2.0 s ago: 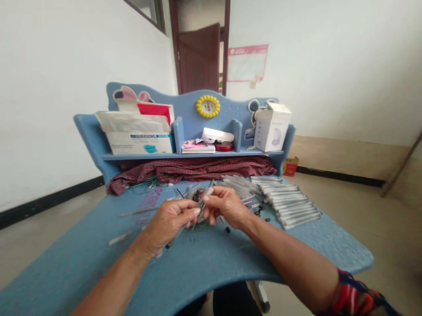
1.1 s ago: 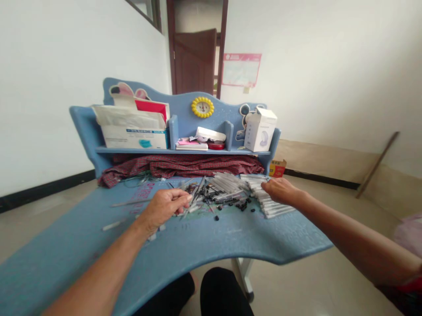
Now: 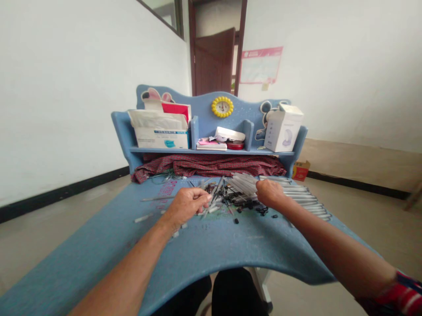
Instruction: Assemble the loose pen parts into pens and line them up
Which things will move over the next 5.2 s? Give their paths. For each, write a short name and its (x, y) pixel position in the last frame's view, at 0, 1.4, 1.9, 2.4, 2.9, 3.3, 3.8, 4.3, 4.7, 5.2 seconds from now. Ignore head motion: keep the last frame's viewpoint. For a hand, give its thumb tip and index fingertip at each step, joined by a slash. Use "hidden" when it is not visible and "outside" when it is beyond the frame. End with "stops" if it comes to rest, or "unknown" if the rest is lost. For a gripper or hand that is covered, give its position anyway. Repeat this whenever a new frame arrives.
small black pen end plug: hidden (236, 222) (236, 222) (236, 222) (236, 222) (236, 222) (236, 222) (236, 218) (233, 210) (233, 210)
left hand: (213, 197)/(211, 203) (210, 197)/(213, 194) (211, 200)/(214, 197) (205, 199)/(207, 198) (206, 202)/(209, 200) (210, 205)/(213, 205) (220, 214)/(222, 213) (217, 206)/(218, 204) (217, 213)/(220, 214) (219, 217)/(221, 219)
right hand: (258, 192)/(260, 191) (243, 207)/(242, 210) (233, 211)/(238, 213) (244, 201)/(247, 207) (256, 204)/(261, 207) (264, 202)/(263, 206) (236, 202)/(238, 201) (238, 222)/(239, 224) (231, 212)/(237, 210) (233, 215)/(236, 213)

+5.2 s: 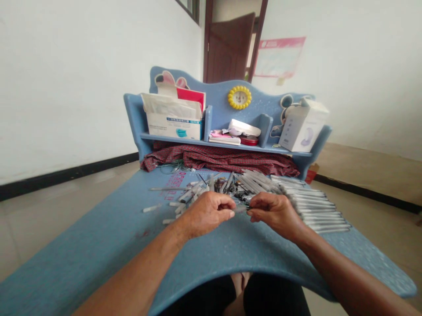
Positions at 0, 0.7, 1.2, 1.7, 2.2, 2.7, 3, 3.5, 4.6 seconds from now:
translucent gray pen barrel: (239, 209) (241, 212) (242, 211) (243, 212) (244, 215) (245, 217) (246, 216) (264, 217) (331, 230)
small black pen end plug: (249, 209) (250, 213) (250, 212) (253, 211) (251, 213) (253, 218) hidden hidden hidden
left hand: (234, 215)/(235, 218) (235, 221)/(236, 226) (235, 221)/(238, 225) (235, 218)/(238, 221) (236, 220)/(239, 222) (237, 222)/(240, 223) (239, 218)/(243, 220) (255, 222)/(262, 218) (247, 210)/(247, 206)
right hand: (248, 215)/(251, 213) (251, 220)/(251, 220) (253, 217)/(249, 219) (250, 216)/(248, 212) (252, 209)/(259, 230) (253, 215)/(255, 226) (252, 216)/(258, 229) (271, 207)/(277, 226) (350, 230)/(352, 233)

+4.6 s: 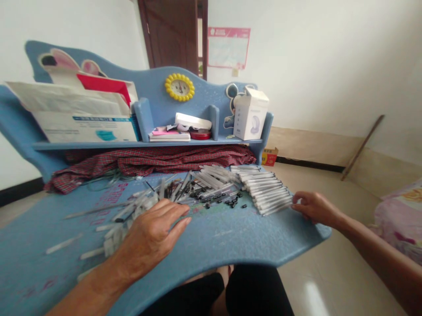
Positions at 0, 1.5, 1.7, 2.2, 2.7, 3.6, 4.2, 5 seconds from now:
translucent gray pen barrel: (280, 209) (267, 231) (260, 230) (220, 245) (213, 246) (217, 246) (216, 261) (217, 270)
clear pen cap: hidden hidden hidden (178, 242) (185, 245) (187, 247) (195, 256) (197, 264)
left hand: (188, 219)/(192, 213) (157, 228)/(155, 233) (149, 236)/(150, 240) (173, 248)/(174, 252) (179, 253)/(180, 251) (182, 252)/(181, 252) (191, 256)/(191, 259) (192, 263)/(189, 276)
right hand: (292, 205)/(294, 207) (281, 227)/(281, 232) (274, 229)/(276, 235) (242, 244)/(243, 250) (237, 246)/(238, 251) (241, 245)/(242, 250) (242, 263)/(245, 271) (236, 274)/(242, 281)

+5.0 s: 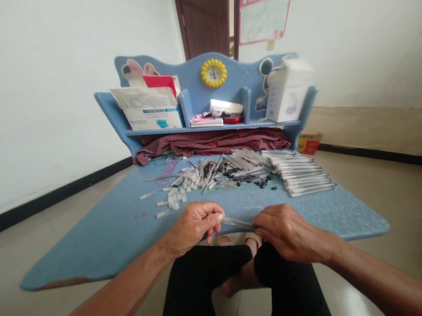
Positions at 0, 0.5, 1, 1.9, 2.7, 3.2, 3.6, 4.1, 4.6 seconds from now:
translucent gray pen barrel: (244, 224) (241, 223) (232, 223) (308, 193) stops
clear pen cap: (228, 219) (224, 215) (219, 217) (296, 196) hidden hidden hidden hidden hidden
left hand: (224, 217)/(222, 226) (223, 210)/(221, 216) (219, 211)/(216, 218) (223, 208)/(223, 210) (201, 192)/(203, 196) (202, 174)/(204, 179) (198, 176)/(201, 181) (199, 174)/(202, 175) (191, 166)/(191, 170)
right hand: (260, 233)/(264, 241) (258, 236)/(262, 241) (251, 233)/(253, 242) (324, 193)/(327, 201) unknown

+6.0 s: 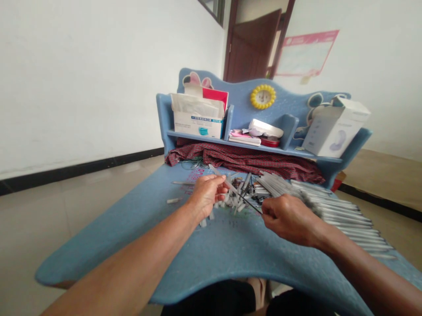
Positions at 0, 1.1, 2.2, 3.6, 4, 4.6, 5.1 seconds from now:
translucent gray pen barrel: (224, 179) (223, 181) (242, 187) stops
small black pen end plug: hidden (267, 209) (260, 199) stops
left hand: (228, 178)/(226, 183) (222, 170)/(228, 173) (241, 186)/(244, 189) (242, 188)/(242, 190) (243, 188)/(242, 190) stops
right hand: (269, 215)/(271, 224) (270, 206)/(274, 210) (264, 200)/(262, 200) (260, 205)/(258, 201) (259, 204)/(255, 204) (258, 203)/(259, 215) (257, 201)/(259, 212)

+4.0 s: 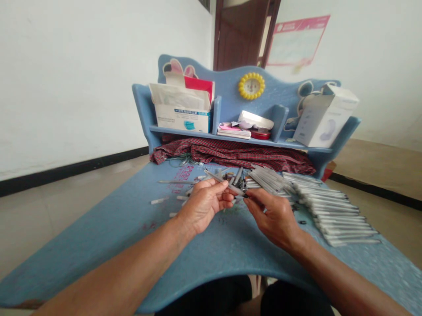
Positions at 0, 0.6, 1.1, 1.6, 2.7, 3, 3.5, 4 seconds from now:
translucent gray pen barrel: (228, 184) (226, 183) (226, 183) (226, 182) (234, 183) (255, 198) (254, 202) (261, 208)
left hand: (230, 185)/(229, 188) (230, 185)/(230, 187) (232, 185)/(231, 187) (233, 185)/(231, 187) (244, 200)/(242, 194) (231, 207)/(230, 207) (230, 206)/(228, 209) (233, 210)/(230, 214)
right hand: (247, 201)/(244, 201) (246, 200)/(248, 212) (244, 199)/(247, 209) (244, 199)/(247, 206) (252, 198)/(254, 206) (274, 201)/(276, 207) (275, 207)/(278, 214) (284, 212)/(288, 217)

